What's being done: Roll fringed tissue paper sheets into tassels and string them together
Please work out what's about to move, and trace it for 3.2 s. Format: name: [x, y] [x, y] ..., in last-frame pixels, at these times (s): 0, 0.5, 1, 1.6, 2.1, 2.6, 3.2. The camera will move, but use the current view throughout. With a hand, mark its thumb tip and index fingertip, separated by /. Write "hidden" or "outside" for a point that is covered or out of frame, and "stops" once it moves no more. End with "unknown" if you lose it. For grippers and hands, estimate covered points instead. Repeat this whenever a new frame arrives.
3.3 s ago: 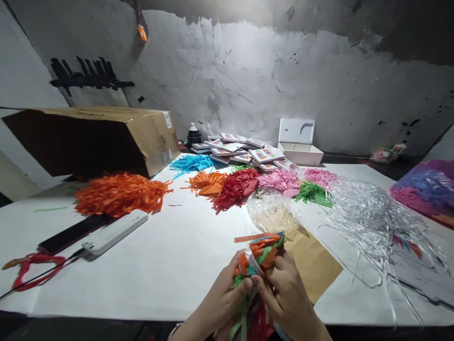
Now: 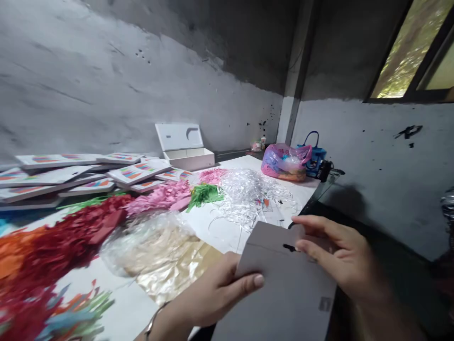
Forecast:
flat white tassel packaging box: [280, 289] outside outside outside outside outside outside
left hand: [262, 279]/[270, 278] outside outside outside outside/[82, 318] outside outside
right hand: [301, 243]/[295, 223] [166, 321]/[138, 324] outside [157, 319]/[146, 328] unknown

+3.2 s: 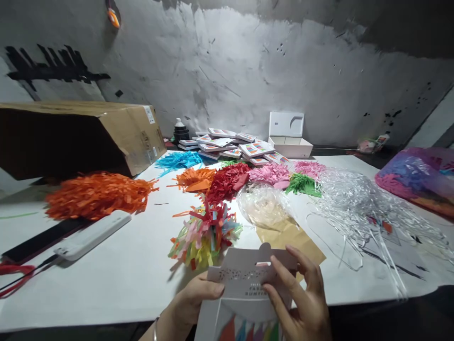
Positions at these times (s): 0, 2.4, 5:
flat white tassel packaging box: [247, 303] [290, 315] [265, 282]
right hand: [277, 279]/[275, 258] [284, 286]/[280, 263] [282, 292]/[283, 284]

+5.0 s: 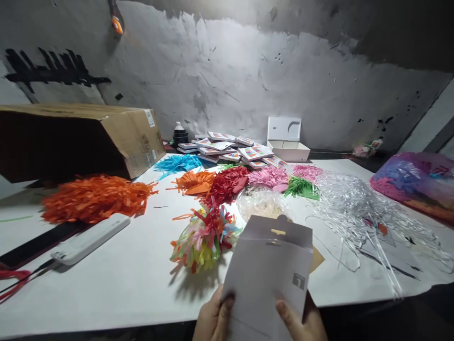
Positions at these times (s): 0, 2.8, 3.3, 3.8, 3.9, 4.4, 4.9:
flat white tassel packaging box: [266, 282] [264, 304] [265, 304] [263, 309] [264, 310] [259, 316] [259, 318]
left hand: [234, 296]/[244, 287] [235, 284]/[227, 298] [240, 284]/[238, 293] [242, 280]/[251, 277] [242, 281]/[252, 275] [247, 288]/[254, 294] [253, 277]/[260, 262]

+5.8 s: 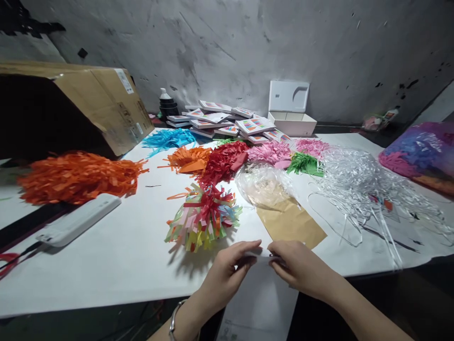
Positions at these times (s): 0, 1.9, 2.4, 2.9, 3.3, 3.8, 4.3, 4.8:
flat white tassel packaging box: [258, 301] [262, 297] [268, 289] [222, 251] [195, 229] stops
tan glossy sticker backing sheet: [289, 223] [289, 223] [289, 223] [290, 228] [277, 235] [275, 228] [279, 226] [280, 222]
left hand: [251, 260]/[262, 244] [243, 257]/[233, 286] [259, 262]/[254, 275] unknown

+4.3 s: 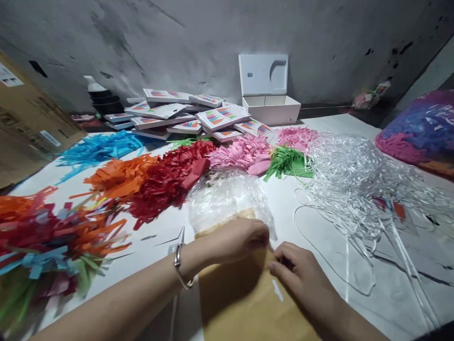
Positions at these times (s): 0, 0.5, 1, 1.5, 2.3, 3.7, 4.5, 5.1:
flat white tassel packaging box: [138, 279] [138, 279] [138, 279] [138, 279] [138, 279] [138, 279] [167, 331] outside
tan glossy sticker backing sheet: [248, 298] [245, 300] [246, 304] [243, 305] [242, 305] outside stops
left hand: [262, 246]/[267, 249] [270, 253]/[274, 240] [263, 259]/[276, 245] [264, 259]/[274, 246] [261, 258]/[274, 247] [119, 239]/[130, 238] [49, 332]/[62, 278] unknown
right hand: [273, 265]/[273, 271] [270, 265]/[265, 264] [272, 265]/[265, 271] [275, 263]/[270, 275] [273, 267]/[268, 279] outside outside unknown

